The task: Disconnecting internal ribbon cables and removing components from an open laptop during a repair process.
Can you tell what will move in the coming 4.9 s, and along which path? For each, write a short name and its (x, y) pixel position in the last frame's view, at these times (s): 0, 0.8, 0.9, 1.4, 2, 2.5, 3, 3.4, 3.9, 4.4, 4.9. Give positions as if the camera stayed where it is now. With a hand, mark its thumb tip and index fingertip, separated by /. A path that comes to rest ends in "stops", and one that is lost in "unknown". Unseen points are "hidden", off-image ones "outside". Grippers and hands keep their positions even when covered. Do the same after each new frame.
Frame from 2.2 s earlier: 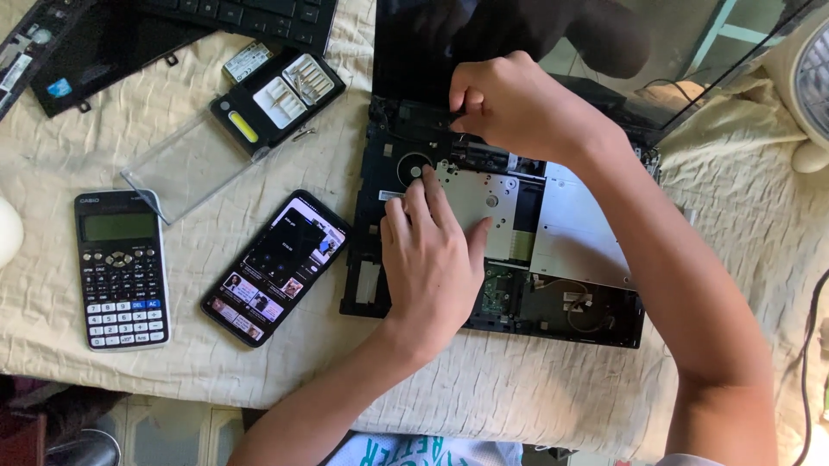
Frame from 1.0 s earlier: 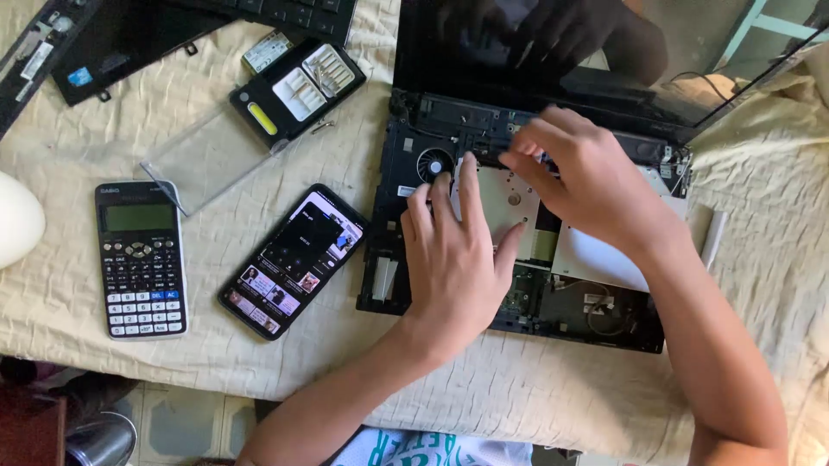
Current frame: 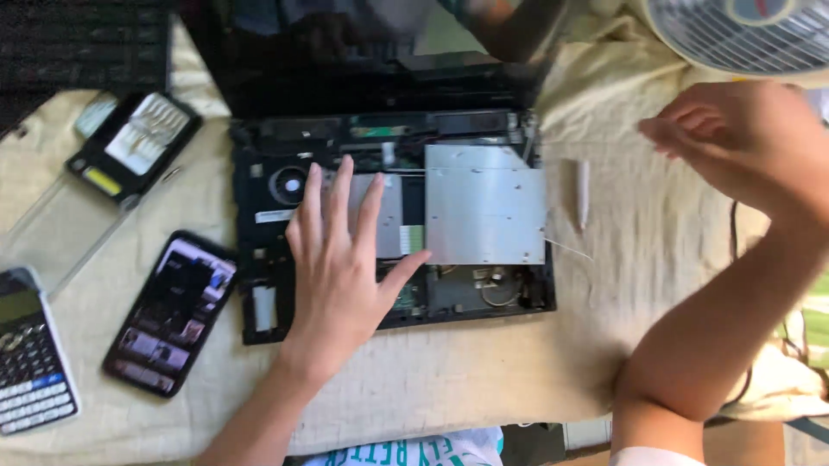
small perforated metal cover plate: (363, 215) (376, 215) (377, 215) (374, 218) (324, 188) (321, 269) (461, 317) (464, 305) (450, 309) stops
white precision screwdriver: (583, 194) (589, 195) (590, 191) (582, 159) (579, 164) (574, 165) (590, 165) (593, 161) (447, 183) (415, 164) (414, 173)
left hand: (430, 251)/(380, 177) (406, 268)/(390, 181) (401, 267)/(392, 186) (390, 271)/(386, 191) (293, 247)/(302, 206) (281, 229)/(291, 215) (478, 296)/(479, 289) (468, 276)/(472, 256) (436, 266)/(422, 238) (422, 274)/(394, 220) (426, 279)/(400, 219)
right hand: (641, 128)/(655, 142) (562, 169)/(589, 189) (562, 164)/(586, 185) (574, 123)/(581, 141) (567, 125)/(574, 141) (557, 126)/(565, 137) (584, 143)/(595, 147) (581, 164)/(591, 175) (422, 183)/(434, 186) (398, 152)/(413, 166) (386, 171)/(408, 179)

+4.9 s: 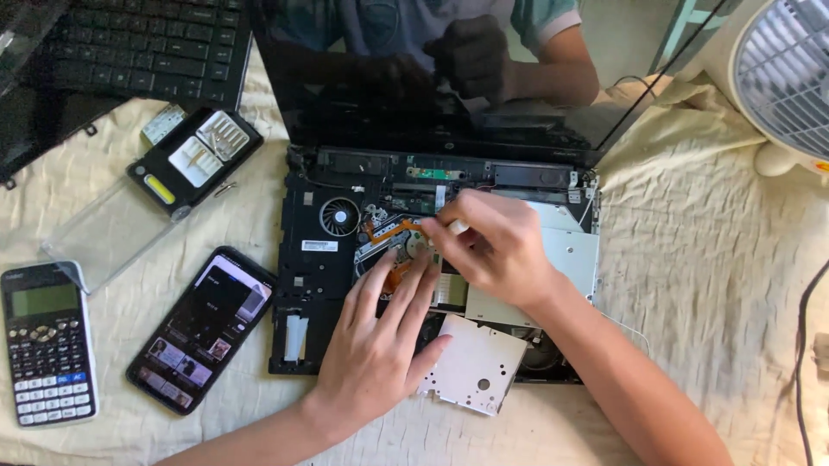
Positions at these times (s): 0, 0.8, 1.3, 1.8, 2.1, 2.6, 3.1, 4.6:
right hand: (424, 223)/(447, 233) (439, 207)/(459, 224) (431, 215)/(452, 223) (424, 234)/(442, 227) (437, 231)/(430, 221) (437, 246)/(440, 234) (441, 236)/(439, 230) (446, 229)/(443, 206)

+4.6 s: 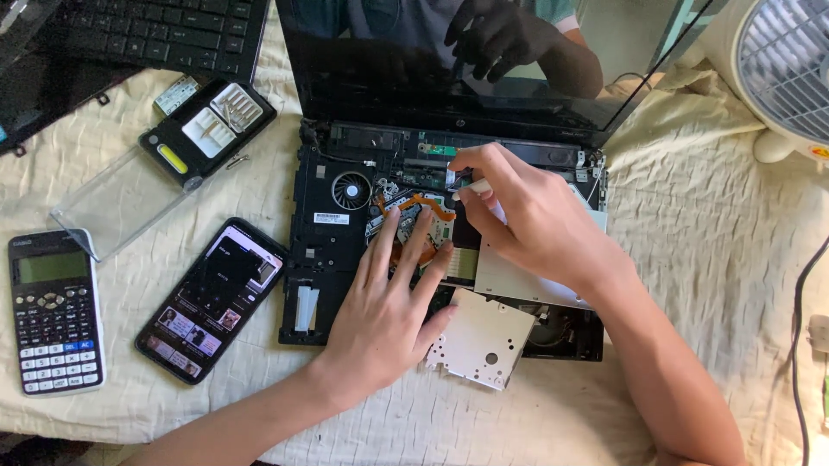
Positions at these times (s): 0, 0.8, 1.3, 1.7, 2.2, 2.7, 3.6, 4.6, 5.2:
white precision screwdriver: (483, 193) (472, 192) (460, 200) (463, 197) (466, 191) (462, 188) (444, 183) (443, 190) (437, 196)
right hand: (463, 196)/(461, 173) (466, 184)/(469, 170) (452, 195)/(454, 189) (451, 204)/(459, 183) (454, 187)/(456, 176) (443, 185)/(439, 163) (430, 184)/(429, 166) (438, 190)/(445, 192) (440, 187)/(440, 193)

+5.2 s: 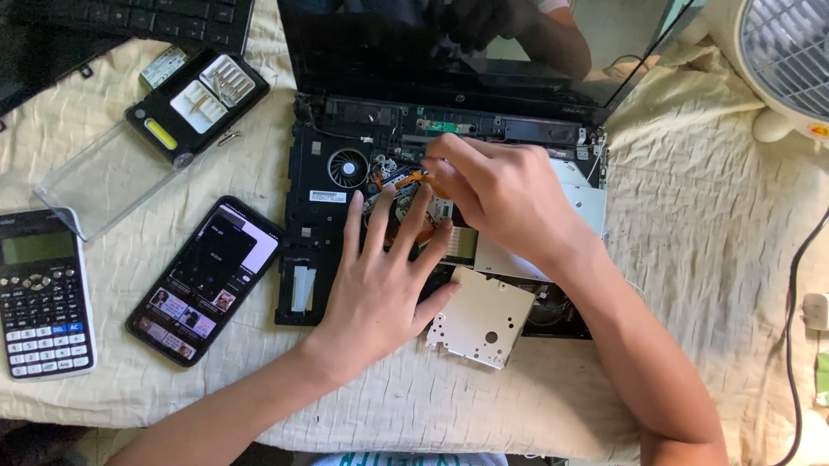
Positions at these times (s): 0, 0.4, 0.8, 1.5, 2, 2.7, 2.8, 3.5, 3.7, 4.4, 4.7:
white precision screwdriver: (438, 170) (468, 169) (455, 171) (455, 172) (462, 177) (440, 172) (437, 172) (428, 177) (426, 178) (427, 180) (423, 193)
right hand: (440, 160)/(441, 167) (461, 165)/(451, 143) (444, 175)/(461, 166) (456, 167)/(459, 173) (448, 179)/(440, 151) (427, 173)/(430, 159) (426, 173)/(431, 163) (426, 179)/(434, 177) (427, 182)/(434, 180) (423, 184)/(430, 178) (441, 181)/(427, 187)

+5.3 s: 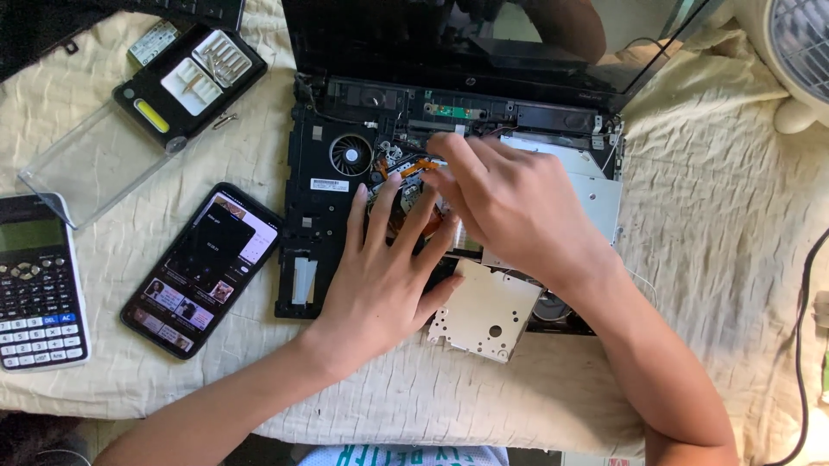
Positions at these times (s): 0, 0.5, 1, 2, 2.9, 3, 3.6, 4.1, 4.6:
white precision screwdriver: (440, 167) (444, 165) (444, 165) (452, 163) (451, 165) (453, 163) (458, 163) (459, 163) (453, 162)
left hand: (464, 279)/(453, 214) (466, 280)/(454, 217) (465, 279)/(456, 217) (465, 277)/(456, 218) (466, 276)/(467, 218) (466, 279)/(471, 216) (467, 278)/(460, 205) stops
right hand: (430, 175)/(439, 157) (441, 167)/(435, 149) (456, 168)/(438, 155) (455, 169)/(446, 152) (453, 170)/(442, 156) (454, 168)/(446, 149) (453, 168)/(451, 144) (456, 167)/(454, 150) (456, 166)/(444, 152)

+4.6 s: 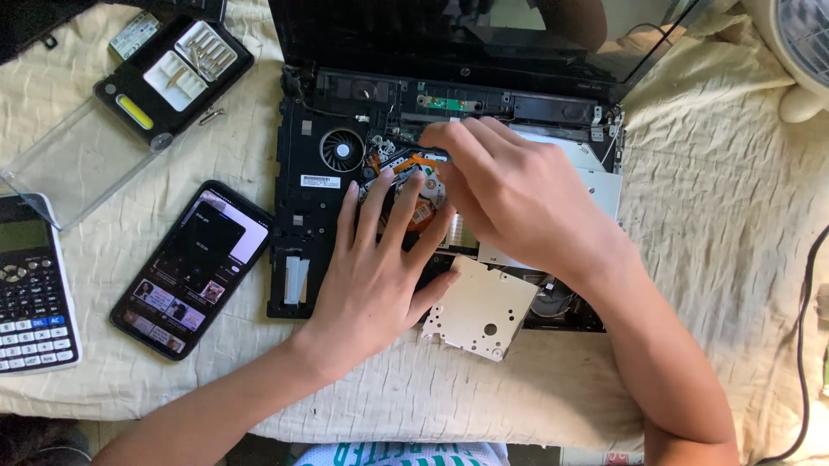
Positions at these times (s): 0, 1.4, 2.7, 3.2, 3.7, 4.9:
white precision screwdriver: (443, 158) (448, 167) (452, 162) (455, 166) (458, 168) (436, 169)
right hand: (446, 162)/(434, 147) (442, 181)/(452, 165) (445, 174)/(457, 159) (450, 176)/(444, 159) (457, 176)/(455, 165) (435, 178)/(437, 173)

